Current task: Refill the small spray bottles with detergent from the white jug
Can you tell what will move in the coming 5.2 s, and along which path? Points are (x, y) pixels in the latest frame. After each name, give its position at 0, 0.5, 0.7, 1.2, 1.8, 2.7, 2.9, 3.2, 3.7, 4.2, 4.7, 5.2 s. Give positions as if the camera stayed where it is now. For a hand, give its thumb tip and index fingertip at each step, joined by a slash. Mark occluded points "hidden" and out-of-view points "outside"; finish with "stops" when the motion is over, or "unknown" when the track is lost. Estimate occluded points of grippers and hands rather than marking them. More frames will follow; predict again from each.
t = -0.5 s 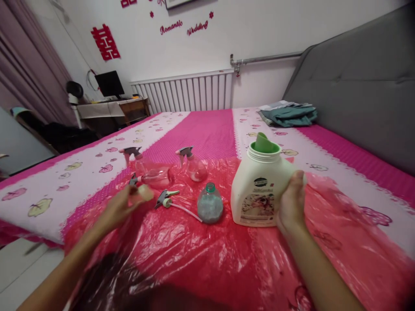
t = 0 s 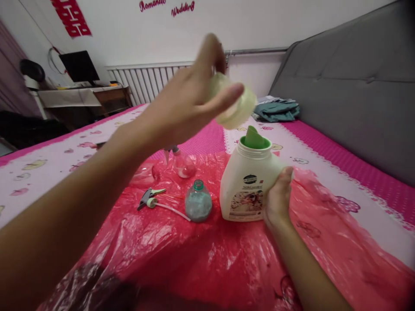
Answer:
white detergent jug: (250, 187) (249, 186) (249, 185) (251, 185) (250, 185) (249, 185) (249, 185) (250, 185) (251, 185) (276, 165) (257, 159) (256, 158)
translucent green jug cap: (232, 102) (256, 133) (255, 133) (256, 130) (256, 134) (252, 136) (252, 135) (249, 135) (261, 116) stops
left hand: (246, 87)/(225, 74) (294, 126)/(261, 114) (283, 132)/(266, 121) (292, 127)/(261, 119) (286, 129)/(258, 124) (277, 135)/(254, 137) (279, 138)/(254, 138) (269, 124)/(254, 117) (201, 216)/(193, 187) (199, 215)/(195, 190) (200, 217)/(196, 192) (185, 213)/(178, 177)

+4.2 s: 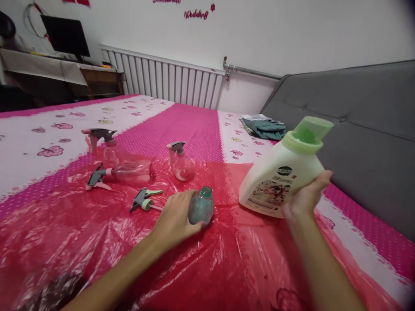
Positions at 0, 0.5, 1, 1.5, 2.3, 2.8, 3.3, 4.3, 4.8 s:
white detergent jug: (281, 179) (258, 171) (257, 170) (260, 166) stops
small teal spray bottle: (202, 207) (203, 209) (200, 209) (200, 209) (200, 209) (200, 209) (199, 206) (204, 189) (207, 184)
grey and green spray head with tube: (144, 200) (144, 200) (144, 200) (142, 199) (159, 145) (198, 152) (182, 147) (212, 163) (210, 174)
left hand: (202, 221)/(198, 195) (202, 224)/(198, 196) (186, 219)/(181, 179) (143, 199)/(151, 199) (168, 148)/(166, 156) (207, 146)/(202, 159) (199, 144)/(192, 149) (210, 164)/(209, 164) (213, 174)/(220, 170)
right hand: (330, 174)/(305, 164) (286, 162)/(275, 158) (262, 176)/(267, 174) (254, 189)/(260, 181) (233, 196)/(227, 189) (235, 182)/(230, 171) (194, 209)/(200, 179) (201, 198)/(200, 178) (212, 182)/(208, 161)

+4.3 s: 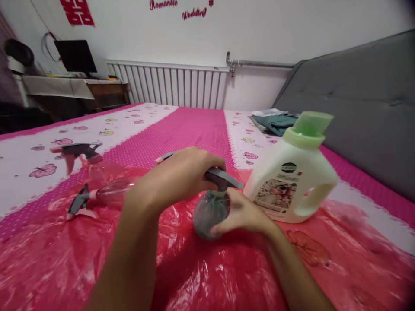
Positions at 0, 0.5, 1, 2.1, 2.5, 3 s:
small teal spray bottle: (211, 215) (214, 217) (214, 222) (215, 220) (213, 219) (221, 225)
grey and green spray head with tube: (220, 179) (220, 192) (218, 186) (226, 189) (225, 183) (226, 189)
left hand: (217, 184)/(215, 184) (222, 199)/(232, 191) (219, 199)/(223, 183) (230, 199)/(228, 181) (232, 194)/(233, 169) (242, 196)/(230, 187)
right hand: (208, 233)/(205, 198) (221, 214)/(215, 178) (211, 204)/(213, 176) (222, 198)/(218, 190) (218, 198)/(225, 195) (216, 203)/(227, 192)

